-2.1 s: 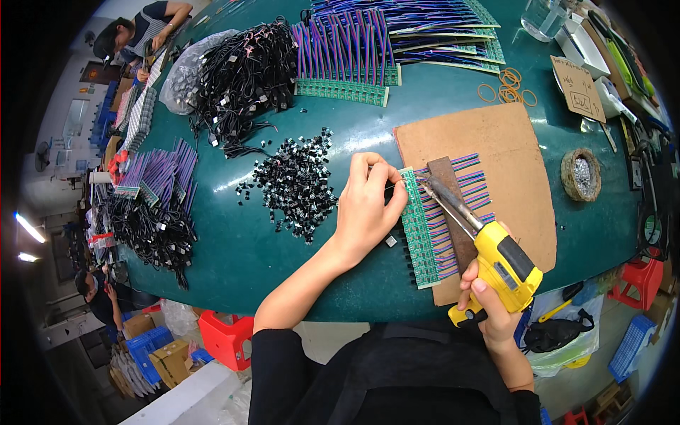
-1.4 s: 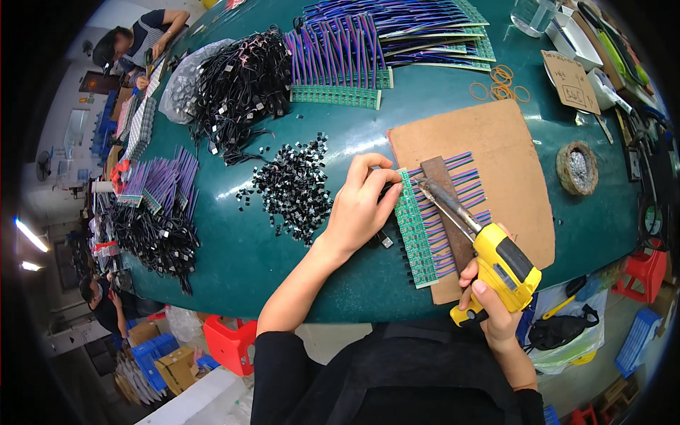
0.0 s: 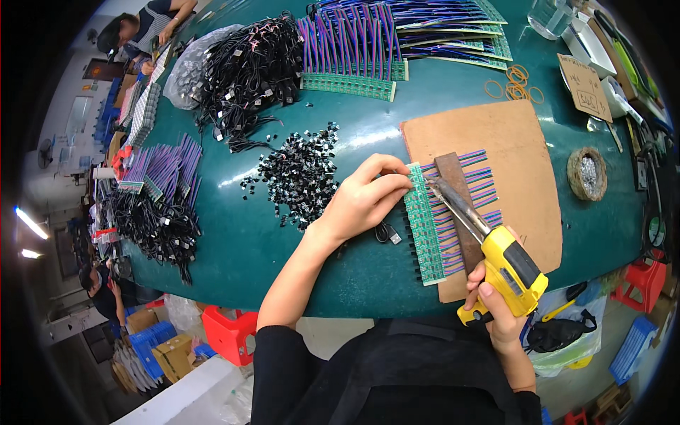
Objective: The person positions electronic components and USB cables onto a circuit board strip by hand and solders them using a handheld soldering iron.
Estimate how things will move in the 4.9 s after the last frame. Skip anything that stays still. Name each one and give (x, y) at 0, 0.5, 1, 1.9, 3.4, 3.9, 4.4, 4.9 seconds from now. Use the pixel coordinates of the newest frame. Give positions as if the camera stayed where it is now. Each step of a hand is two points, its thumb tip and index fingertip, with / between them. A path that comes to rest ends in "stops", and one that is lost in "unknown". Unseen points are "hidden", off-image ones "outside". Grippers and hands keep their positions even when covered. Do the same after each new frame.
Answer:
yellow soldering gun: (506, 266) (526, 258) (543, 259) (504, 264) (506, 271) (508, 269) (498, 266) (502, 267)
black USB cable: (385, 232) (368, 234) (366, 216) stops
black USB cable: hidden hidden hidden (431, 277) (385, 258) stops
left hand: (402, 192)/(408, 184) (388, 194)/(396, 182) (264, 148)/(261, 143) (463, 284)/(460, 278) (410, 196)/(402, 192) (411, 194)/(404, 191) stops
right hand: (482, 286)/(493, 240) (504, 281)/(513, 238) (522, 280)/(531, 240) (475, 291)/(506, 232) (484, 291)/(505, 238) (486, 292)/(507, 236) (476, 288)/(496, 235) (476, 289)/(499, 234)

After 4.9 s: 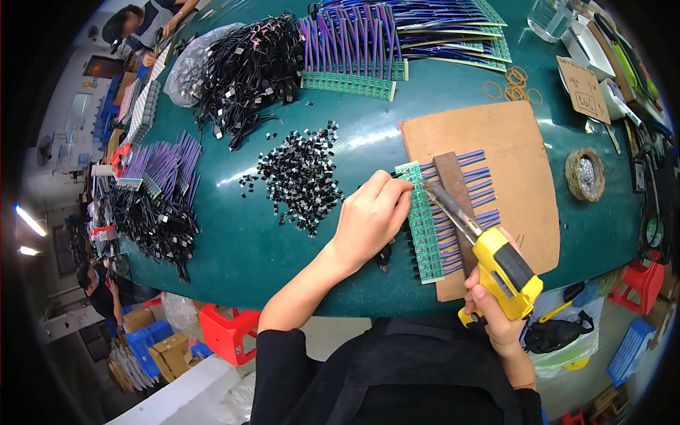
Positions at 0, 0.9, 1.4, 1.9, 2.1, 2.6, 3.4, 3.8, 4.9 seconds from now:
yellow soldering gun: (500, 266) (535, 262) (535, 267) (538, 268) (531, 268) (510, 268) (506, 267) (507, 270) (494, 274)
black USB cable: (384, 254) (379, 237) (379, 237) (379, 237) (379, 237) (379, 237) (379, 237) (379, 237) hidden
black USB cable: hidden hidden (259, 116) (231, 127) (378, 218) (439, 288) (443, 291) (441, 295) (397, 196)
left hand: (404, 193)/(407, 186) (277, 125)/(278, 115) (272, 119)/(270, 113) (189, 80)/(197, 68) (425, 213)/(428, 209) (464, 288)/(462, 283) (465, 287)/(462, 279) (463, 296)/(462, 287) (404, 190)/(398, 187)
right hand: (475, 288)/(497, 233) (512, 283)/(523, 243) (512, 286)/(532, 237) (515, 287)/(533, 240) (503, 287)/(530, 233) (477, 290)/(519, 233) (477, 292)/(510, 233) (480, 292)/(516, 235) (472, 296)/(494, 242)

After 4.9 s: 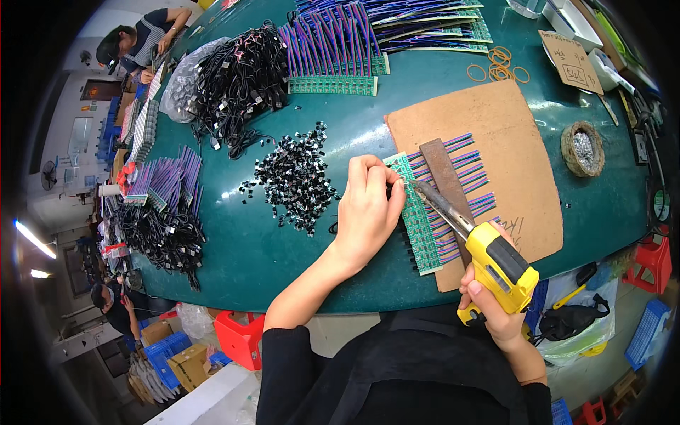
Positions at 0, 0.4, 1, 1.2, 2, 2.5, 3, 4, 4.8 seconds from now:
yellow soldering gun: (493, 260) (492, 260) (505, 261) (504, 262) (498, 265) (493, 265) (510, 262) (531, 259) (520, 257)
black USB cable: (389, 189) (389, 190) (388, 196) (370, 249) (371, 243) (355, 190) (354, 190) (354, 217) hidden
black USB cable: hidden hidden hidden hidden hidden hidden hidden (243, 128) (423, 304)
left hand: (396, 182)/(389, 180) (397, 182)/(390, 180) (399, 188)/(393, 184) (402, 191)/(400, 187) (399, 192)/(400, 186) (398, 198)/(401, 191) (399, 198)/(403, 192) (261, 142)/(260, 138) (456, 253)/(455, 251)
right hand: (471, 284)/(491, 227) (472, 285)/(490, 227) (482, 283)/(504, 225) (482, 283)/(502, 227) (476, 288)/(495, 231) (470, 292)/(493, 231) (484, 286)/(505, 229) (511, 283)/(523, 232) (486, 282)/(519, 221)

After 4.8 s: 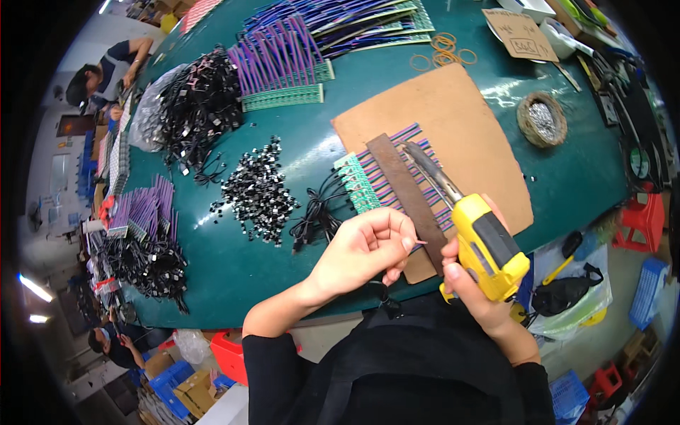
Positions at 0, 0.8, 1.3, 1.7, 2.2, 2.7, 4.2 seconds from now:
yellow soldering gun: (483, 238) (464, 241) (463, 251) (459, 253) (474, 251) (471, 258) (469, 250)
black USB cable: (387, 297) (357, 231) (357, 245) (355, 245) (355, 245) (343, 248) (339, 246)
left hand: (412, 243)/(412, 241) (380, 223)/(376, 219) (357, 193)/(352, 191) (356, 194)/(352, 190) (357, 194)/(353, 190) (353, 202)/(359, 195) (344, 202)/(352, 187)
right hand: (451, 268)/(477, 202) (439, 269)/(462, 203) (442, 282)/(456, 216) (441, 282)/(451, 221) (451, 280)/(466, 215) (450, 285)/(462, 223) (448, 278)/(460, 216)

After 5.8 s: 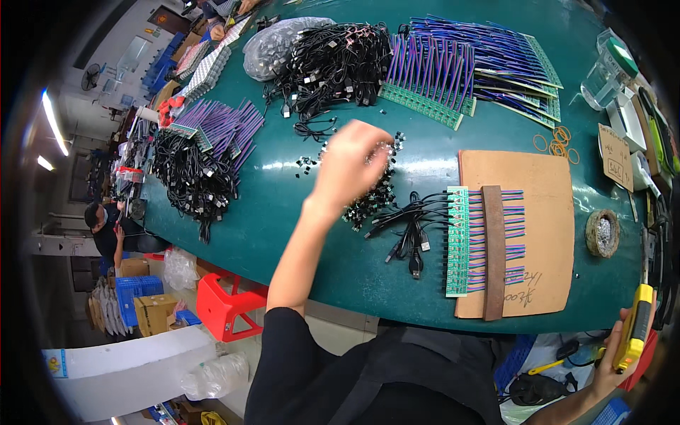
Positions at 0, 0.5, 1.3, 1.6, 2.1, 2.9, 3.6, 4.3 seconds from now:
yellow soldering gun: (635, 324) (602, 331) (524, 305) (522, 306) (515, 316) (516, 315) (526, 317) (527, 320)
black USB cable: (313, 129) (313, 125) (465, 309) (437, 248) (413, 270) stops
left hand: (383, 150)/(384, 141) (299, 89)/(298, 93) (486, 313)/(485, 305) (462, 258)/(461, 254) (452, 229)/(447, 223) (450, 228)/(447, 224) (453, 232)/(450, 227) (452, 231)/(452, 227)
right hand: (625, 329)/(648, 304) (579, 337)/(594, 310) (499, 313)/(537, 275) (495, 319)/(528, 275) (490, 333)/(515, 289) (492, 332)/(512, 293) (502, 332)/(524, 291) (504, 335)/(526, 292)

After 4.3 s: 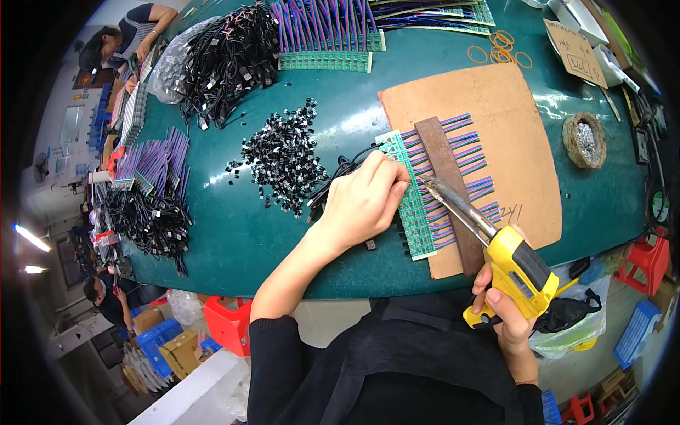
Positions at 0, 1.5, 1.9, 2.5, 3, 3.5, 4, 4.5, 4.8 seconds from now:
yellow soldering gun: (516, 267) (516, 268) (521, 266) (536, 260) (526, 257) (493, 251) (521, 264) (507, 273) (506, 274)
black USB cable: (370, 241) (370, 243) (369, 245) (351, 205) hidden hidden hidden hidden hidden
black USB cable: hidden hidden hidden (216, 106) (336, 239) (419, 266) (386, 208) (384, 203) (381, 204)
left hand: (399, 185)/(397, 181) (400, 191)/(397, 188) (404, 191)/(400, 186) (219, 107)/(215, 104) (344, 186)/(340, 177) (448, 277)/(446, 268) (401, 205)/(397, 200) stops
right hand: (491, 291)/(508, 232) (490, 292)/(504, 238) (496, 290)/(498, 253) (512, 286)/(513, 250) (498, 281)/(508, 233) (462, 274)/(493, 211) (494, 285)/(515, 223) (483, 300)/(500, 240) (483, 301)/(499, 240)

